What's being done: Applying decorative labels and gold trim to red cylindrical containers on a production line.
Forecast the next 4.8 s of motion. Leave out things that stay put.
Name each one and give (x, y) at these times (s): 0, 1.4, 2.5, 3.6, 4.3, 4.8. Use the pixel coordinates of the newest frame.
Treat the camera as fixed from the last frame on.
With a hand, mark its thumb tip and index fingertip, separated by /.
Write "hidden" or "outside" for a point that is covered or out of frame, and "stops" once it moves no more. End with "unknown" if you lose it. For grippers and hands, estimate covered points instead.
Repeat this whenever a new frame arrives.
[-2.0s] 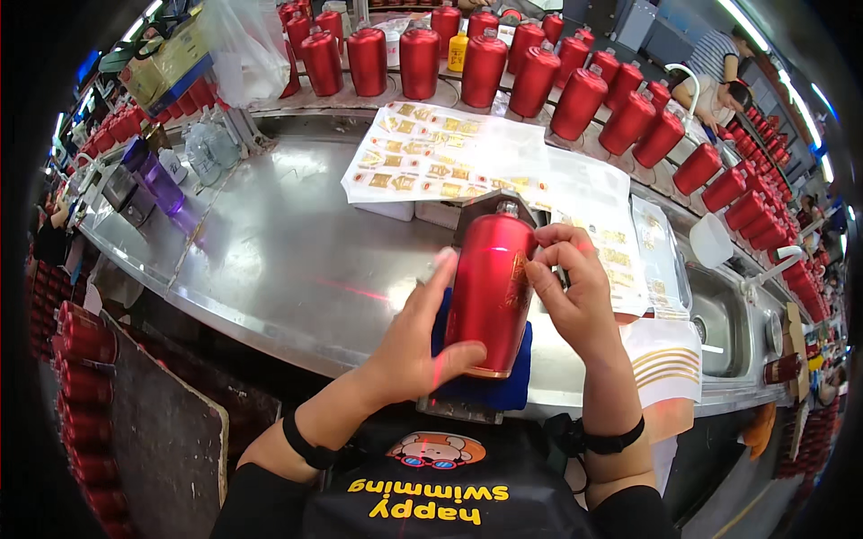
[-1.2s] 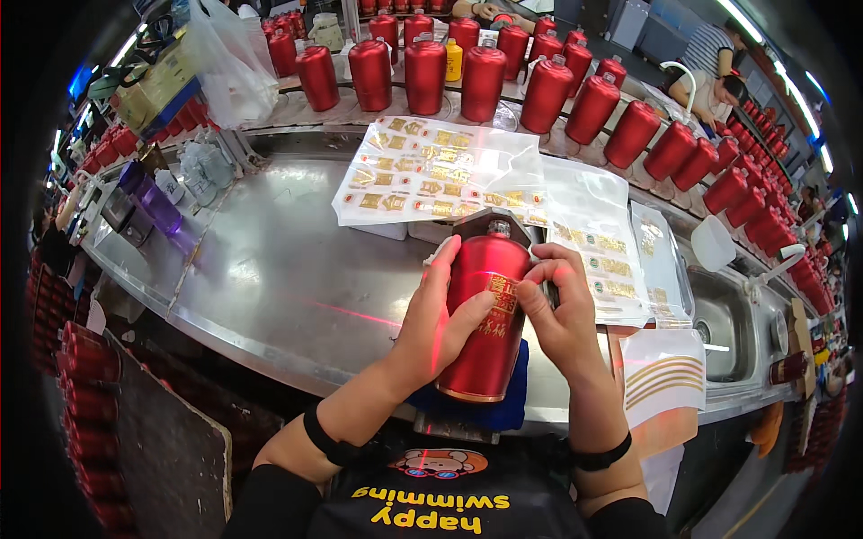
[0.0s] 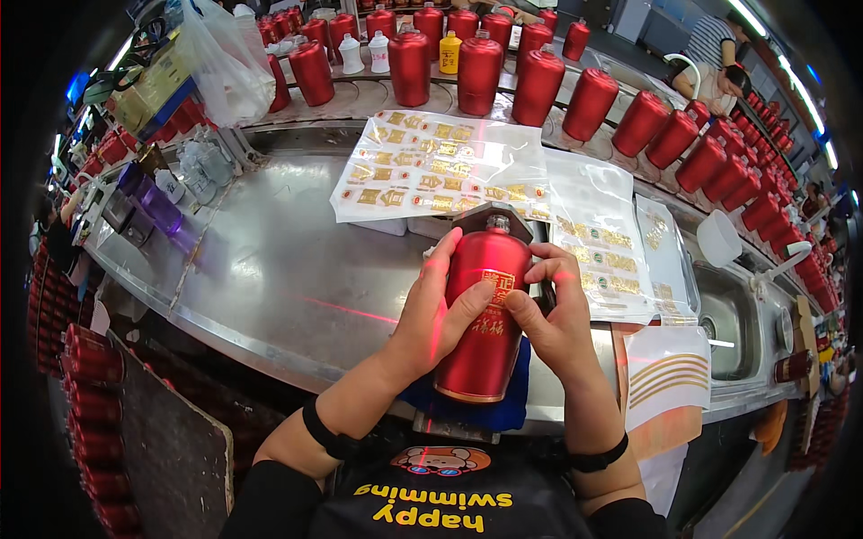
red bottle: (483, 315) (482, 313) (488, 324) outside hidden hidden
red bottle: hidden hidden hidden hidden (560, 97) (460, 312)
left hand: (489, 289)/(456, 234) (465, 323)/(440, 259) (500, 235)/(511, 252) unknown
right hand: (501, 299)/(532, 282) (499, 278)/(511, 278) (553, 58)/(567, 62) (338, 244)/(347, 227) (590, 20)/(584, 18) (501, 200)/(475, 224)

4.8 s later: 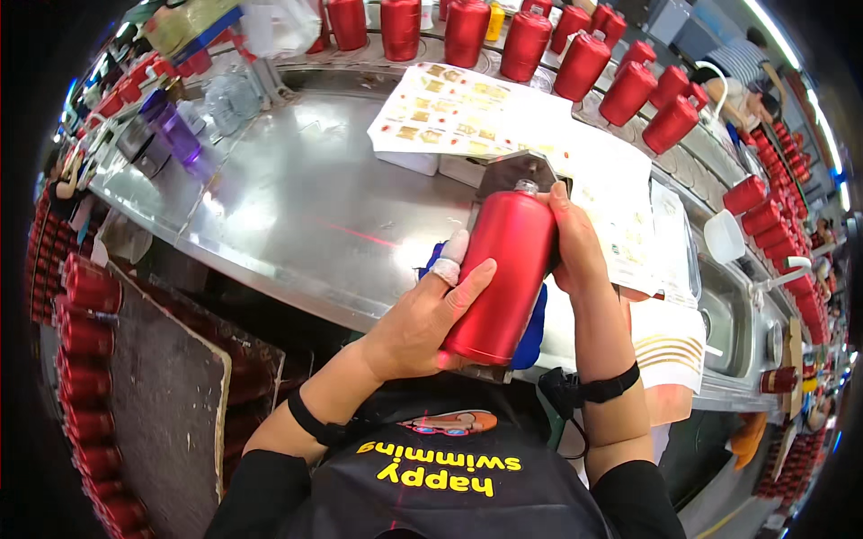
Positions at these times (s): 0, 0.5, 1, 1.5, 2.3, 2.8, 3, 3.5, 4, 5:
red bottle: (503, 276) (495, 244) (498, 246) (492, 250) (495, 243) stops
dark green squeegee card: hidden (554, 215) hidden hidden hidden (631, 216) (568, 205) (556, 207) (554, 205) (549, 203)
gold Chinese character decal: hidden hidden (544, 153) (636, 205) (596, 228) (568, 240) (521, 235) (515, 238) stops
left hand: (481, 347)/(500, 259) (478, 318)/(479, 232) (477, 318)/(481, 230) (473, 327)/(459, 222) (470, 320)/(474, 232) (481, 327)/(466, 220) (480, 314)/(465, 209) (512, 256)/(478, 188) stops
right hand: (557, 177)/(524, 194) (560, 168)/(544, 181) (564, 154)/(570, 158) (646, 200)/(649, 199) (629, 224)/(639, 220) (597, 227)/(611, 220) (540, 205)/(554, 201) (528, 205)/(538, 203) (522, 204)/(537, 200) (520, 204)/(536, 202)

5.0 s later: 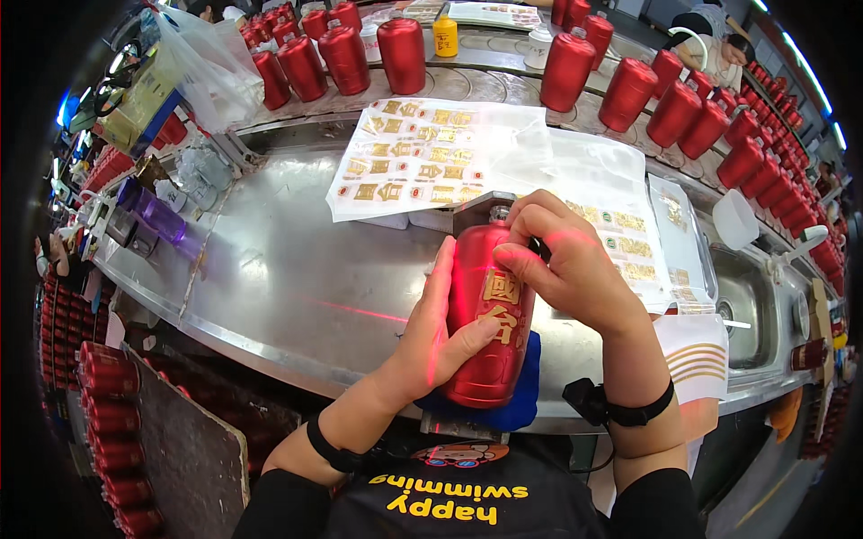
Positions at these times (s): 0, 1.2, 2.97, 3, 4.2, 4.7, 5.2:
dark green squeegee card: (538, 248) (542, 319) (537, 242) (538, 244) (561, 321) hidden hidden
gold Chinese character decal: (500, 302) (498, 299) (496, 299) (495, 300) (496, 279) (489, 294) (495, 294)
gold dragon band decal with green seal: hidden (609, 218) (609, 218) (609, 218) (609, 218) (595, 212) (614, 194)
left hand: (496, 323)/(454, 243) (494, 251)/(473, 220) (468, 259)/(472, 198) (463, 262)/(467, 200) (485, 374)/(506, 322) (492, 315)/(504, 260) (500, 319)/(516, 271)
right hand: (503, 256)/(522, 249) (501, 337)/(538, 259) (531, 236)/(533, 214) (519, 277)/(518, 256) (573, 308)/(575, 297) (650, 231)/(638, 222) (636, 181)/(648, 179)

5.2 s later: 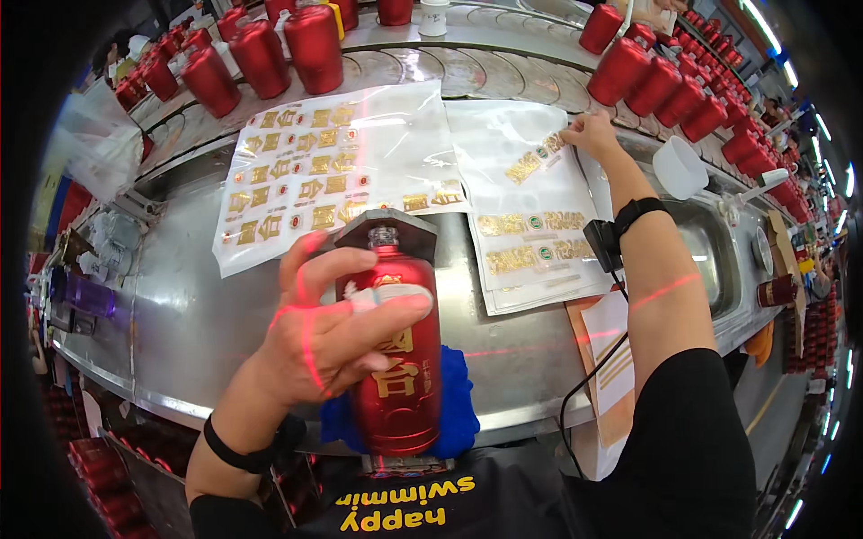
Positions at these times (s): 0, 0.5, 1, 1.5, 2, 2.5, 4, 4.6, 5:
dark green squeegee card: hidden hidden hidden (634, 482) (544, 380) (533, 383) (520, 374) (468, 385) (469, 393)
gold Chinese character decal: (394, 344) (399, 323) stops
gold dragon band decal with green seal: (539, 155) (565, 199) (521, 324) (484, 384) (427, 375) (420, 376) (418, 370) (418, 369) (406, 379)
left hand: (403, 374)/(416, 307) (421, 437)/(444, 405) (429, 414)/(446, 388) (437, 459)/(435, 360) (371, 405)/(361, 404) (361, 392)/(353, 394) (361, 388)/(350, 390) (390, 407)/(344, 335) (402, 422)/(337, 339)
right hand: (563, 140)/(577, 136) (592, 182)/(604, 181) (600, 329)/(623, 325) (522, 492)/(582, 464) (503, 373)/(515, 377) (494, 377)/(505, 383) (483, 369)/(492, 375) (434, 411)/(453, 320) (428, 432)/(414, 430)

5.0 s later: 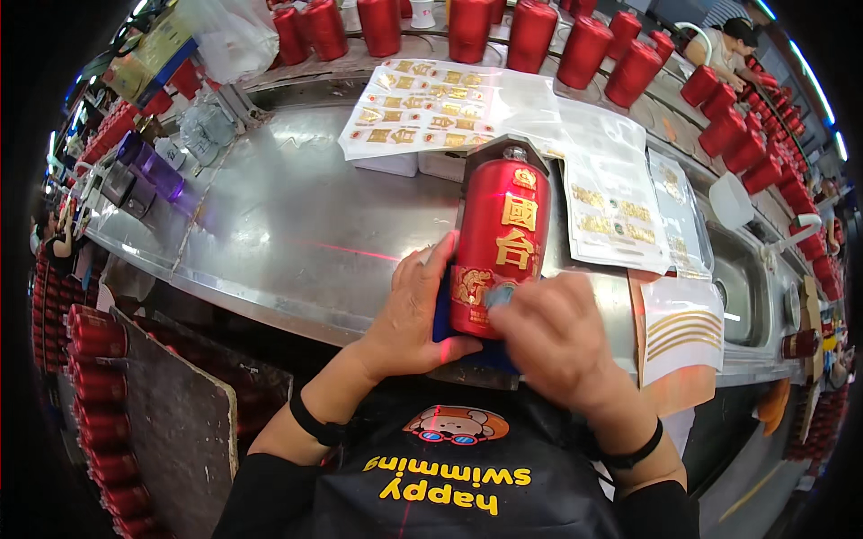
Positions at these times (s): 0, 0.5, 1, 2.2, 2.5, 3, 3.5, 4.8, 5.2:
dark green squeegee card: (550, 311) (549, 322) (550, 321) (562, 312) (559, 307) (576, 257) (519, 284) (547, 338) (562, 310)
gold Chinese character decal: (518, 222) (533, 227) (511, 222) hidden hidden (473, 218) (510, 219) (541, 224) (528, 224)
gold dragon band decal with green seal: (494, 292) (498, 298) (498, 292) (489, 288) (474, 285) (497, 289) (486, 286) (504, 284) (500, 286)
left hand: (475, 338)/(449, 231) (498, 341)/(503, 289) (494, 336)/(466, 240) (483, 337)/(461, 264) (496, 333)/(539, 317) (478, 330)/(456, 247) (484, 326)/(457, 234) (494, 335)/(457, 234) (484, 333)/(464, 258)
right hand: (514, 330)/(511, 313) (549, 299)/(551, 291) (554, 299)/(554, 288) (576, 291)/(575, 279) (570, 286)/(571, 273) (552, 268)/(559, 245) (532, 258)/(536, 240) (534, 338)/(536, 315) (557, 290)/(564, 287)

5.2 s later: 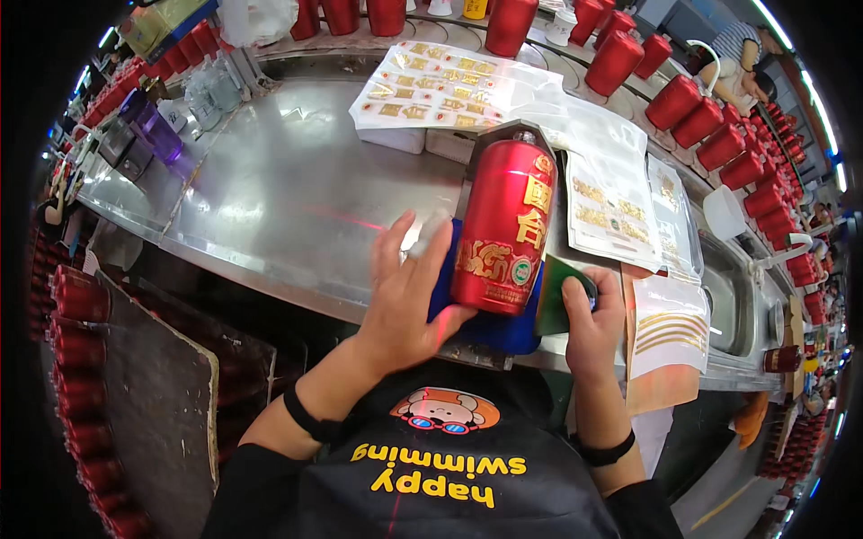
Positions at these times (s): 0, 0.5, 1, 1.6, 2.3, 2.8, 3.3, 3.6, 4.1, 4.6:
dark green squeegee card: (560, 295) hidden hidden hidden hidden hidden (581, 324) (582, 324) (578, 320) (573, 316)
gold Chinese character decal: (535, 205) (504, 192) (514, 191) (546, 210) hidden hidden hidden hidden hidden hidden
thin gold trim strip: hidden (661, 340) (656, 341) (552, 314) (496, 299) (512, 304) (514, 304) (515, 304) (509, 301) (518, 304)
left hand: (481, 311)/(469, 233) (443, 298)/(427, 237) (449, 288)/(431, 221) (509, 349)/(511, 273) (460, 287)/(447, 279) (486, 293)/(455, 246) (483, 290)/(455, 242) (488, 291)/(455, 238) (470, 288)/(446, 245) (464, 328)/(477, 334)
right hand: (556, 274)/(562, 273) (671, 351)/(665, 325) (665, 354)/(667, 346) (585, 336)/(591, 333) (531, 304)/(541, 306) (547, 310)/(555, 313) (551, 311)/(560, 314) (552, 309)/(560, 312) (548, 304)/(553, 309) (540, 323)/(553, 322)

